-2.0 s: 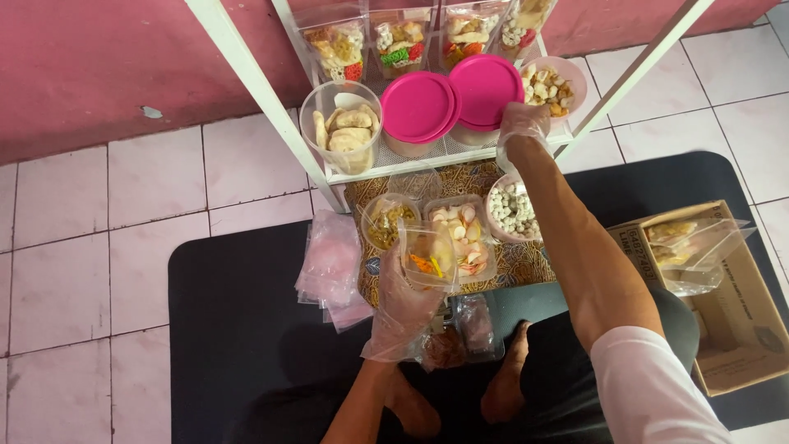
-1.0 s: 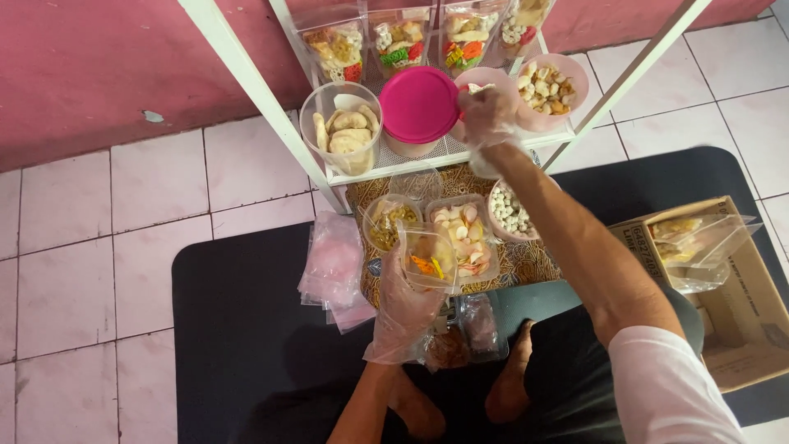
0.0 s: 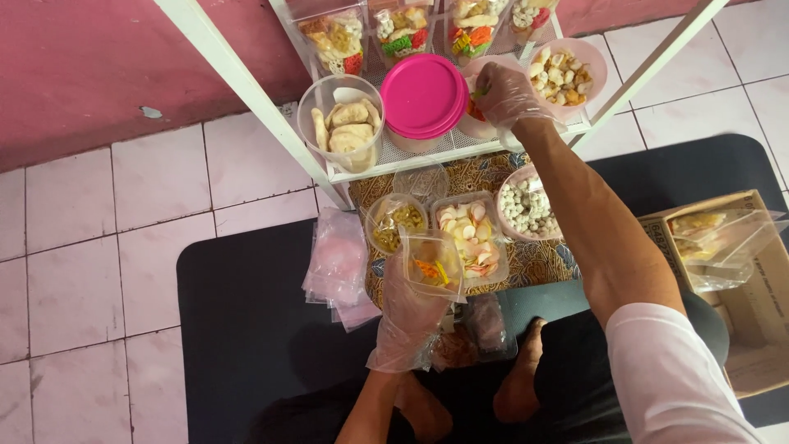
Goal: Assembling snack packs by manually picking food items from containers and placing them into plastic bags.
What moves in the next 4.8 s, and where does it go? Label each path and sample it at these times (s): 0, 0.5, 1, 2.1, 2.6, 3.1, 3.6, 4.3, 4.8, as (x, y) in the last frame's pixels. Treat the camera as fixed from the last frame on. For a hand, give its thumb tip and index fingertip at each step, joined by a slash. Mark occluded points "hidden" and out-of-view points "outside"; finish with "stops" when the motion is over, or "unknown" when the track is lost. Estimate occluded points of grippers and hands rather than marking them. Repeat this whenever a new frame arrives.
clear plastic snack pouch: (433, 265) (431, 264) (436, 267) (439, 266) (443, 265) (445, 286) (417, 267) (400, 325) (360, 290)
red and green flower crackers: hidden (491, 99) (441, 253) (433, 273) (436, 271) (424, 274) (413, 277) (410, 309) (369, 289)
white flower cracker: hidden hidden hidden hidden (451, 191) (433, 286) (412, 266) (411, 295) (359, 281)
left hand: (458, 281)/(417, 241) (453, 281)/(413, 242) (465, 283)/(413, 243) (464, 279)/(415, 238) (468, 276)/(417, 238) (472, 307)/(416, 253) (398, 278)/(359, 255) (412, 294)/(397, 286) (325, 298)/(363, 269)
right hand: (480, 100)/(480, 93) (491, 100)/(493, 84) (434, 236)/(429, 230) (472, 100)/(472, 95) (462, 185)/(459, 182) (445, 334)/(450, 274) (444, 320)/(474, 336) (440, 430)/(418, 376) (330, 142)/(329, 133)

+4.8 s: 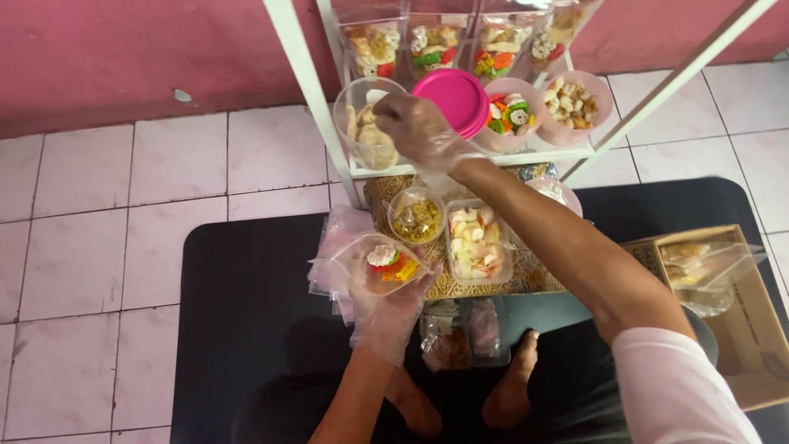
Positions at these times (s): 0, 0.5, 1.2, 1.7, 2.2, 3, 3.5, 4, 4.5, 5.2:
clear plastic snack pouch: (382, 264) (400, 254) (417, 243) (418, 253) (409, 267) (440, 274) (450, 290) (456, 292) stops
large beige cracker: hidden hidden (424, 214) (409, 273) (402, 283) (436, 267) (445, 269) stops
left hand: (350, 267)/(386, 245) (359, 246)/(384, 238) (371, 249)/(395, 238) (378, 244)/(397, 237) (382, 245)/(409, 237) (398, 244)/(437, 246) (409, 243)/(444, 246) stops
right hand: (372, 123)/(371, 116) (343, 105)/(346, 109) (435, 229)/(446, 210) (423, 257)/(426, 271) (443, 285)/(432, 287) (590, 91)/(583, 82) (558, 90)/(562, 82) (547, 90)/(548, 96) (553, 94)/(549, 91) (545, 97)/(550, 90)

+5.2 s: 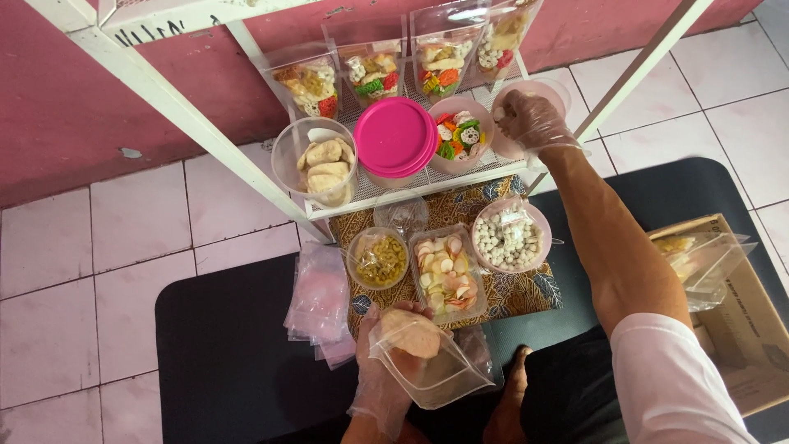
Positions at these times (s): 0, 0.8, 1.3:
right hand: (503, 121)/(507, 112) (493, 113)/(491, 114) (512, 98)/(511, 96)

